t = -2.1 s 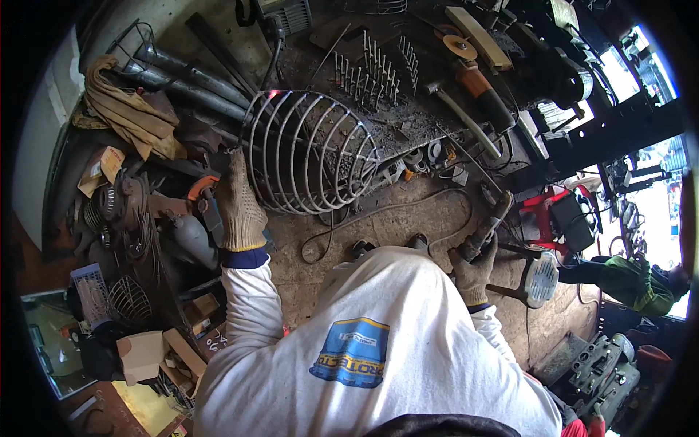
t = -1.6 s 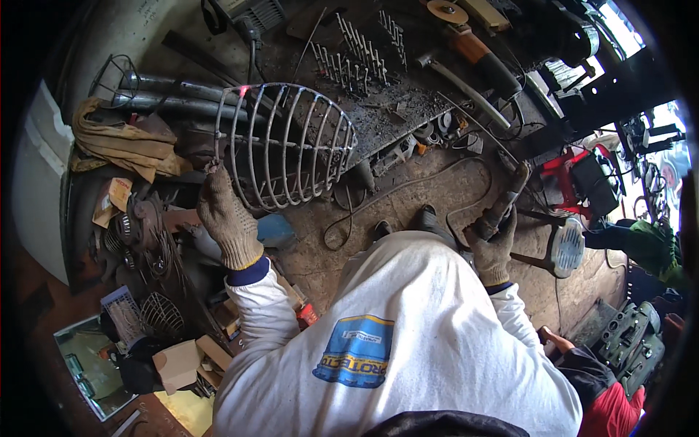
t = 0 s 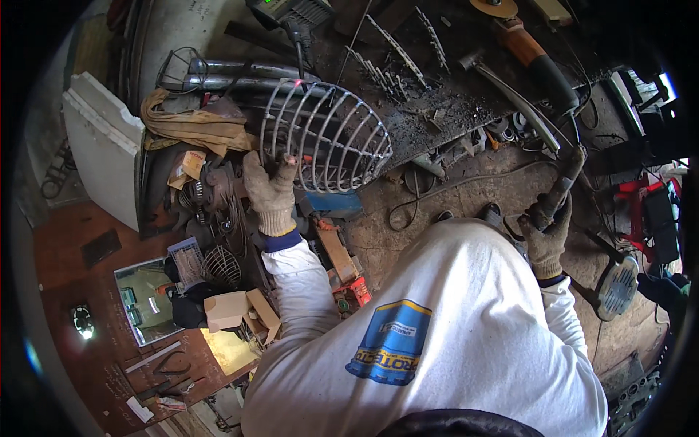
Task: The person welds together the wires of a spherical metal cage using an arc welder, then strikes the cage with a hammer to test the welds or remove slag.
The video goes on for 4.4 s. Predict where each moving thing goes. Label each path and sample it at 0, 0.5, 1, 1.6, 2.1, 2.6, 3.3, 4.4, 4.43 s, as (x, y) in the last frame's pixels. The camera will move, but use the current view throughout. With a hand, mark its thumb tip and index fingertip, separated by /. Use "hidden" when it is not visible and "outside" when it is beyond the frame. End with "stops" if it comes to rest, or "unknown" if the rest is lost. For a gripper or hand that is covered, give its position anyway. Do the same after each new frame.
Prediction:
domed metal wire cage: (324, 135) (332, 145) (329, 148) (313, 146) (326, 141) (352, 147) (355, 148) (327, 172) (328, 173)
welding electrode holder with rod: (558, 189) (556, 189) (553, 191) (554, 190) (554, 193) (551, 201) (546, 205) (534, 207) (531, 208)
left hand: (290, 154)/(272, 147) (312, 176)/(281, 168) (309, 177)/(281, 172) (276, 160)/(258, 161) (270, 162)/(284, 157) (301, 166)/(308, 165) (320, 177)/(332, 168) (274, 164)/(282, 161) (277, 162)/(286, 161)
right hand: (527, 221)/(558, 185) (523, 221)/(555, 185) (521, 222)/(553, 188) (521, 220)/(553, 187) (518, 228)/(551, 190) (512, 235)/(550, 197) (511, 240)/(547, 201) (503, 242)/(539, 198) (501, 242)/(536, 197)

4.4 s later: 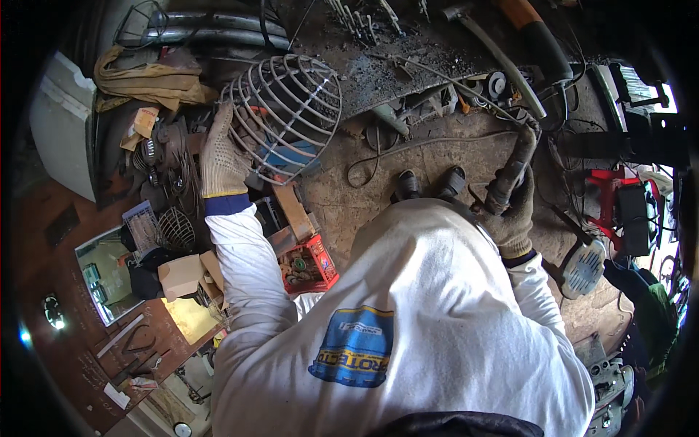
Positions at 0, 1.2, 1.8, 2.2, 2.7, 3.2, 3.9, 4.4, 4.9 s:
domed metal wire cage: (282, 116) (287, 120) (286, 120) (283, 118) (286, 114) (326, 120) (340, 118) (281, 111) (278, 127)
welding electrode holder with rod: (511, 168) (461, 188) (494, 184) (495, 178) (496, 135) (442, 114) (456, 119) (472, 160) (443, 203)
left hand: (225, 103)/(235, 104) (241, 111)/(248, 103) (226, 139)/(233, 126) (217, 151)/(224, 128) (216, 149)/(223, 130) (237, 145)/(252, 122) (245, 136)/(263, 118) (212, 148)/(222, 128) (233, 137)/(239, 123)
right hand: (476, 200)/(516, 158) (433, 224)/(479, 175) (447, 212)/(500, 170) (444, 211)/(503, 170) (472, 178)/(478, 139) (451, 160)/(414, 136) (447, 168)/(423, 121) (447, 196)/(473, 156) (441, 229)/(458, 190)

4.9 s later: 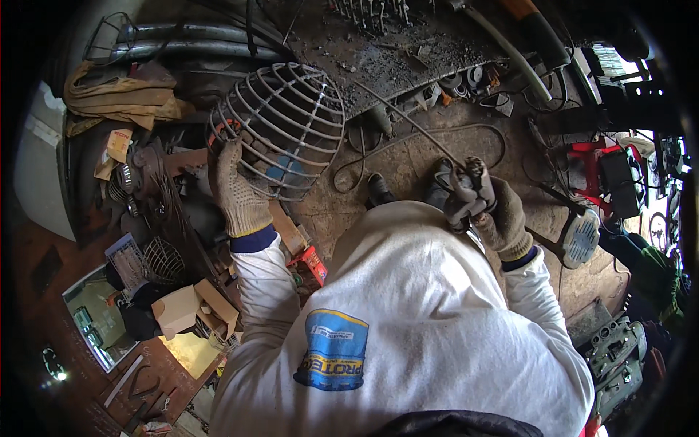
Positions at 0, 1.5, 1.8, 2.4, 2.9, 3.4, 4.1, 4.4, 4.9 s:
welding electrode holder with rod: (470, 191) (444, 180) (444, 182) (446, 182) (446, 181) (443, 180) (442, 179) (456, 178) (614, 139)
right hand: (475, 217)/(478, 178) (453, 213)/(459, 175) (451, 213)/(458, 175) (454, 213)/(460, 171) (453, 214)/(460, 171) (451, 211)/(460, 167) (451, 212)/(459, 169) (457, 207)/(467, 167) (582, 162)/(600, 139)

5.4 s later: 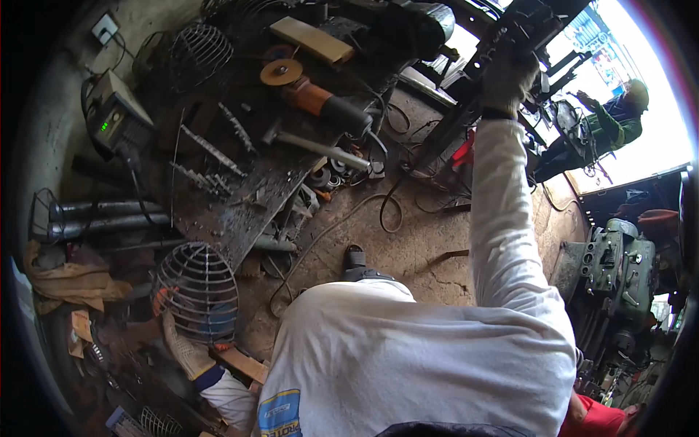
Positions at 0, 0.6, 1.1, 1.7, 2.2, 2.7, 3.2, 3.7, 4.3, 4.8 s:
domed metal wire cage: (197, 291) (195, 300) (198, 296) (194, 285) (202, 245) (206, 265) (208, 259) (216, 252) (213, 256) (215, 250)
welding electrode holder with rod: (511, 38) (468, 25) (455, 46) (428, 59) stops
metal-handled hammer: (317, 147) (317, 147) (317, 147) (285, 142) (295, 140) (336, 212) (284, 240) (264, 240) (257, 237) (260, 234)
left hand: (165, 311)/(170, 296) (165, 322)/(170, 308) (167, 316)/(170, 304) (159, 309)/(142, 276) (167, 251)/(169, 223) (156, 249)/(160, 233) (156, 238)/(149, 236) (156, 232)/(148, 244) (153, 236)/(145, 250) (149, 238)/(142, 252)
right hand: (503, 36)/(502, 35) (453, 25)/(471, 39) (444, 38)/(457, 50) (299, 162)/(292, 137) (305, 150)/(302, 133) (338, 236)/(332, 213) (295, 258)/(285, 234) (279, 253)/(271, 233) (271, 255)/(260, 229) (271, 248)/(261, 224)

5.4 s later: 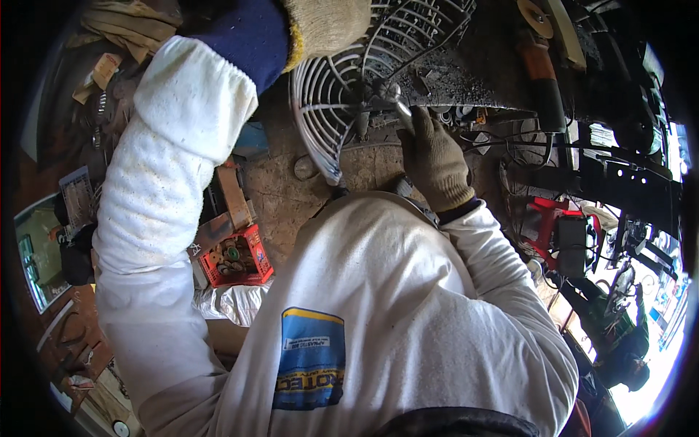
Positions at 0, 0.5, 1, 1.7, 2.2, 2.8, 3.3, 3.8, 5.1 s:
domed metal wire cage: (366, 76) (369, 82) (373, 81) (370, 83) (370, 82) (285, 88) (249, 114) (321, 77) (322, 82)
metal-handled hammer: (400, 108) (406, 116) (406, 111) (399, 114) (409, 115) (453, 101) (469, 100) stops
left hand: (325, 14)/(303, 13) (310, 8)/(288, 5) (308, 20)/(291, 17) (308, 23)/(289, 15) (313, 22)/(292, 13) (241, 43)/(252, 31) (168, 97)/(172, 65) (199, 108)/(200, 80) (202, 92)/(233, 79)
right hand: (406, 133)/(420, 104) (408, 142)/(418, 115) (409, 138)/(420, 109) (407, 141)/(418, 115) (411, 140)/(423, 114) (460, 125)/(469, 100) (426, 143)/(385, 135) (351, 186)/(321, 136) (420, 167)/(401, 164)

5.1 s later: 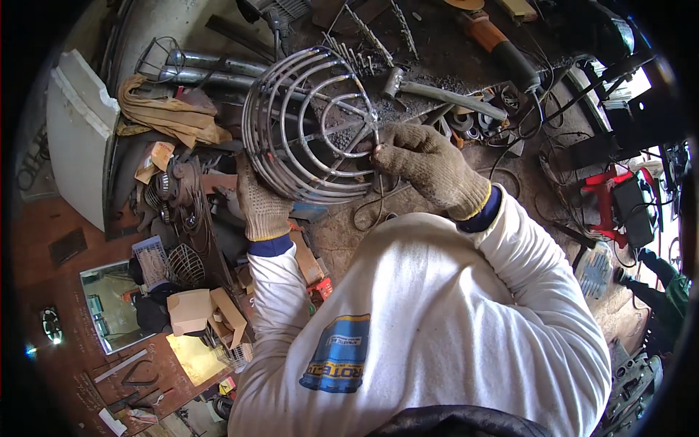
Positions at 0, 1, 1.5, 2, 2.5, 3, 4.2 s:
domed metal wire cage: (310, 126) (306, 112) (297, 131) (304, 132) (304, 138) (307, 139) (310, 129)
welding electrode holder with rod: (623, 68) (623, 68) hidden (631, 60) (632, 61) (633, 61) (641, 87)
left hand: (241, 155)/(261, 143) (235, 139)/(255, 127) (241, 151)/(260, 139) (241, 160)/(258, 143) (243, 166)/(256, 151) (245, 165)/(258, 151) (251, 144)/(265, 135)
right hand: (376, 153)/(368, 158) (628, 101)/(626, 100) (615, 75)/(632, 93) (610, 65)/(618, 71) (607, 63)/(624, 81) (610, 63)/(628, 82) (634, 113)/(636, 107)

